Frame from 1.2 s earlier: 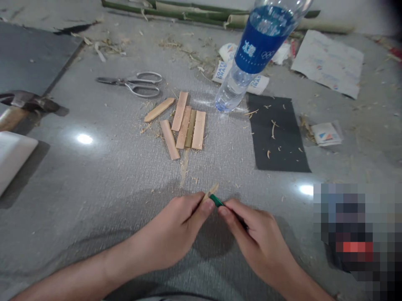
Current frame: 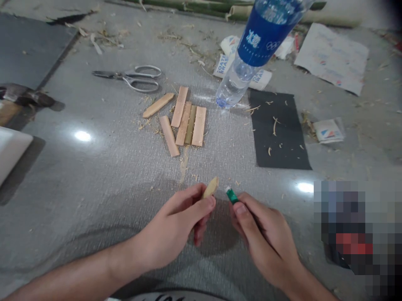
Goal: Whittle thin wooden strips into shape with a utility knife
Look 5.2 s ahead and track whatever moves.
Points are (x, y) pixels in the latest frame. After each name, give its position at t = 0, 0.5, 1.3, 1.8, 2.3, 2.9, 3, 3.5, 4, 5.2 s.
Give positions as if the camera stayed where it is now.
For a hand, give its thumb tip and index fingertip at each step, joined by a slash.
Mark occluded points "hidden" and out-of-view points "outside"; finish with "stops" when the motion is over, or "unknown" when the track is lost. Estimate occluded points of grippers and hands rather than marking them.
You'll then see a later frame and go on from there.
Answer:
pointed pale wooden strip: (210, 188) (210, 190) (213, 194) (210, 192) (205, 191) (204, 192) (205, 192) (212, 196) (214, 194) (213, 190)
green utility knife: (233, 197) (226, 203) (220, 204) (217, 200) (212, 200) (213, 200) (214, 201) (225, 204) (224, 204) (220, 201)
left hand: (218, 196)/(211, 213) (219, 197)/(206, 211) (220, 203)/(212, 221) (216, 201)/(207, 219) (212, 200)/(206, 218) (213, 197)/(208, 218) (216, 197)/(210, 217) (220, 204)/(201, 223) (220, 203)/(203, 223) (217, 199)/(210, 214)
right hand: (233, 207)/(239, 228) (224, 208)/(232, 223) (219, 209)/(228, 230) (218, 208)/(225, 230) (211, 212)/(213, 231) (211, 211)/(215, 231) (214, 210)/(220, 231) (226, 209)/(239, 223) (223, 209)/(228, 223) (221, 209)/(221, 214)

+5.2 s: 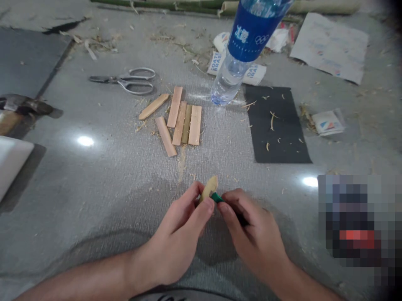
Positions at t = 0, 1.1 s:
left hand: (213, 196)/(207, 211) (221, 213)/(220, 218)

